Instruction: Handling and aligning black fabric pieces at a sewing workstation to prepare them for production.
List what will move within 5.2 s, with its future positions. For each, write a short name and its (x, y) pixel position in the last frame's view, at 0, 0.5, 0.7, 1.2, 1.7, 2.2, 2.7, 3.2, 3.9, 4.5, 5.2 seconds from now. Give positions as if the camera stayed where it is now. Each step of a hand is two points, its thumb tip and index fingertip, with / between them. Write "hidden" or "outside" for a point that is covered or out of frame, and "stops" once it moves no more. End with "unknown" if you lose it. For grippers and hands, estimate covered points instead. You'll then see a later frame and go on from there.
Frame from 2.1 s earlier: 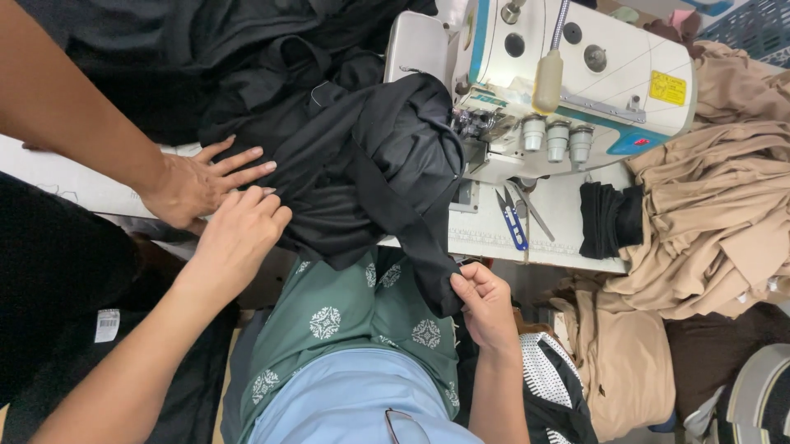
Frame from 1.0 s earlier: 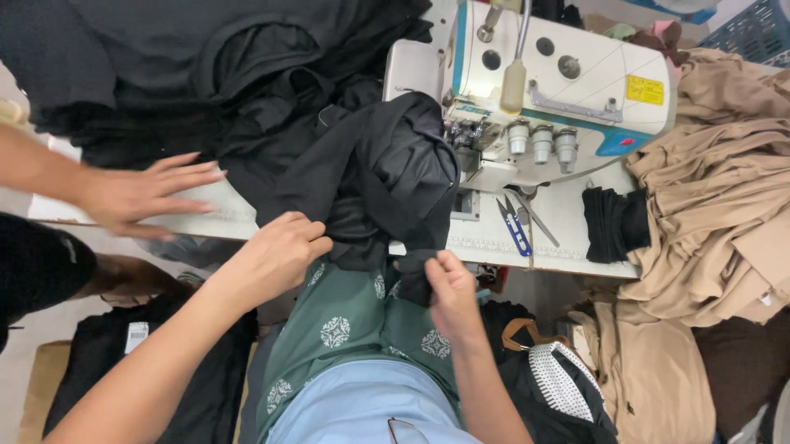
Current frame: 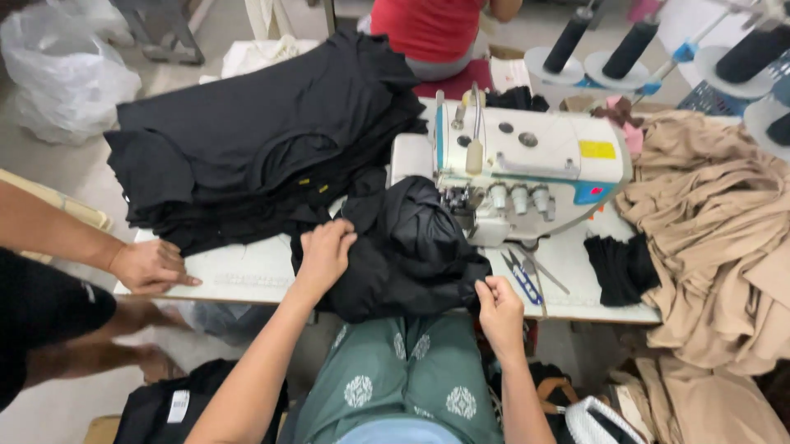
black fabric garment: (395, 253) (407, 256) (401, 256) (393, 246) (409, 238) (409, 232) (413, 235) (417, 234) (408, 231) (411, 227) (403, 214)
left hand: (355, 240)/(354, 235) (392, 274)/(391, 258) (398, 279)/(396, 274) (410, 307)/(407, 313) (449, 310)/(441, 312) (451, 315)/(449, 312) (458, 333)/(455, 329) (447, 300)/(444, 303) (441, 261)/(434, 266) (450, 243)/(445, 250) (457, 223)/(460, 230)
right hand: (481, 287)/(481, 287) (540, 319)/(532, 318) (560, 277)/(554, 268) (422, 304)/(407, 297) (458, 300)/(454, 306) (462, 299)/(463, 304) (466, 313)/(466, 315) (452, 317)/(455, 306) (444, 277)/(445, 277) (457, 253)/(454, 253) (465, 234)/(466, 234)

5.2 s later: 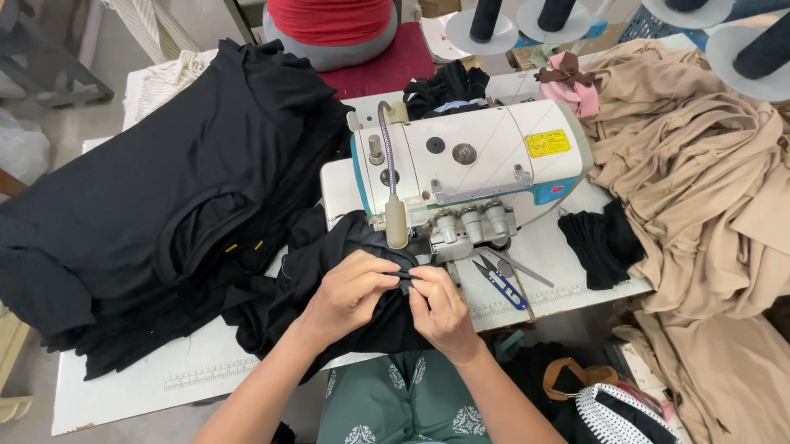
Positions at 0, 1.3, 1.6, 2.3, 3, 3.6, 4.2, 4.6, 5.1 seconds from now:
black fabric garment: (327, 284) (337, 298) (337, 301) (339, 305) (349, 306) (348, 308) (340, 299) (346, 302) (333, 314)
left hand: (392, 278)/(396, 286) (397, 329)/(394, 337) (389, 342)/(386, 340) (385, 337)/(390, 330) (384, 382)/(387, 373) (391, 391)/(389, 399) (378, 351)/(387, 343) (386, 351)/(394, 348) (376, 371)/(384, 367)
right hand: (408, 281)/(409, 281) (408, 326)/(411, 331) (403, 343)/(397, 334) (402, 337)/(396, 334) (405, 352)/(401, 353) (406, 386)/(409, 386) (397, 350)/(390, 345) (400, 353)/(396, 342) (388, 360)/(391, 362)

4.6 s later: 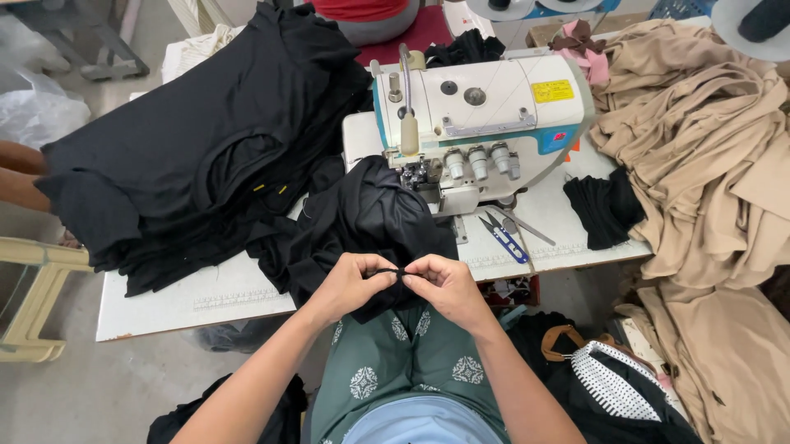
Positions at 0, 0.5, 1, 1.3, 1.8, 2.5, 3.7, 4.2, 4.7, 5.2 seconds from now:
black fabric garment: (360, 231) (349, 237) (335, 249) (268, 180) (226, 158) (195, 201) (175, 243) (183, 247) (300, 263) (328, 264)
left hand: (394, 276)/(401, 275) (384, 287)/(391, 287) (296, 207)/(304, 200) (91, 27)/(70, 36) outside outside outside outside (201, 200)/(220, 193) (362, 223)/(372, 199)
right hand: (406, 279)/(403, 270) (395, 284)/(397, 286) (381, 290)/(389, 272) (347, 328)/(332, 285) (308, 278)/(303, 262) (321, 188)/(323, 170) (308, 204)/(305, 199) (320, 205)/(321, 208) (385, 323)/(375, 322) (406, 347)/(401, 351)

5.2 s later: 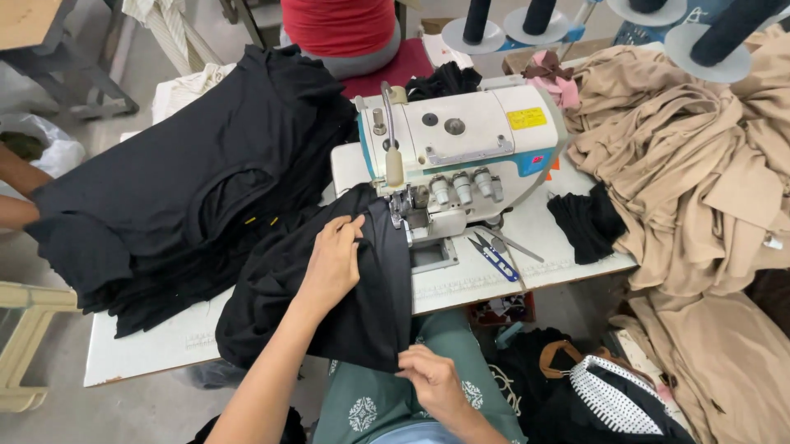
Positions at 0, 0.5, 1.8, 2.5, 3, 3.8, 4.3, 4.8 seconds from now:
black fabric garment: (321, 286) (334, 250) (338, 278) (337, 271) (333, 258) (326, 251) (322, 243) (322, 238)
left hand: (352, 244)/(361, 221) (344, 188)/(350, 173) (403, 431)/(406, 426) (389, 415)/(392, 409) (379, 355)/(390, 356) (396, 272)/(396, 270) (394, 232)/(391, 232) (395, 233)/(392, 231)
right hand: (402, 366)/(396, 370) (399, 306)/(398, 305) (382, 286)/(380, 279) (400, 280)/(411, 286) (400, 261)/(419, 272) (410, 262)/(397, 256) (391, 269)/(383, 259) (406, 244)/(399, 235)

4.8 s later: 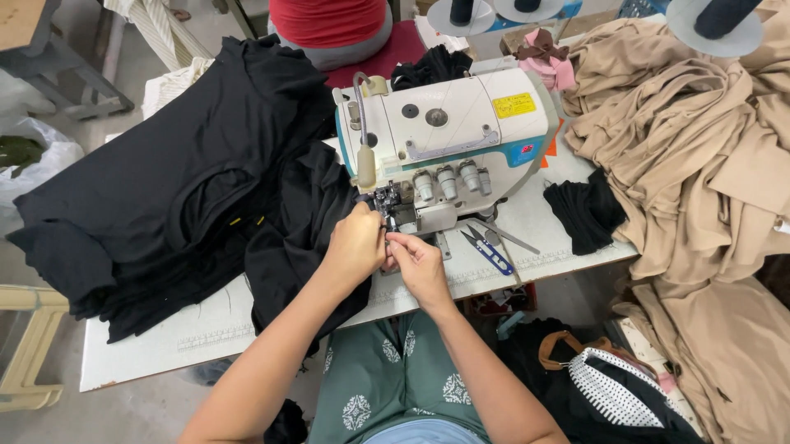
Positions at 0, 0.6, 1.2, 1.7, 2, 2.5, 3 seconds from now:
left hand: (381, 233)/(379, 230) (387, 238)/(385, 232) (391, 239)/(386, 232) (388, 238)/(387, 228) (387, 233)/(386, 224) (381, 248)/(375, 244) (386, 265)/(388, 260)
right hand: (393, 244)/(386, 235) (411, 248)/(393, 230) (404, 263)/(400, 255) (404, 266)/(401, 264) (407, 265)/(401, 263) (399, 269)/(393, 264) (382, 288)/(376, 291)

